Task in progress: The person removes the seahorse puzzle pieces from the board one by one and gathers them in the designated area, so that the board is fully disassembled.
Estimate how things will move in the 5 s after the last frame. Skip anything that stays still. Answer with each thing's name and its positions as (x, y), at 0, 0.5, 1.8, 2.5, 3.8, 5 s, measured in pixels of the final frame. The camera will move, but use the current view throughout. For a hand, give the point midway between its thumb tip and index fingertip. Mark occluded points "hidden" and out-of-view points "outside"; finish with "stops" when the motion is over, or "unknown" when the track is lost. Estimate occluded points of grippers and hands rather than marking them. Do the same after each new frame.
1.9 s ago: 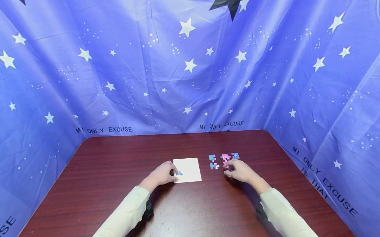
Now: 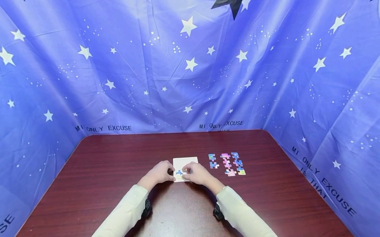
blue and pale yellow puzzle piece: (179, 175) (179, 175) (179, 174) (185, 173) (198, 172) (210, 172)
right hand: (184, 175) (184, 177) (183, 175) (189, 174) (202, 173) (215, 175)

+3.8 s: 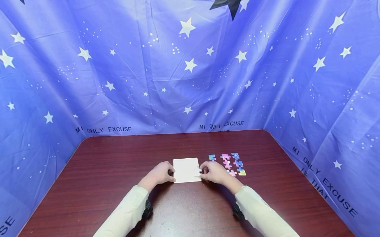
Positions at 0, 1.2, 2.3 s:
blue and pale yellow puzzle piece: (198, 172) (211, 173) (217, 175)
right hand: (202, 174) (215, 175) (222, 178)

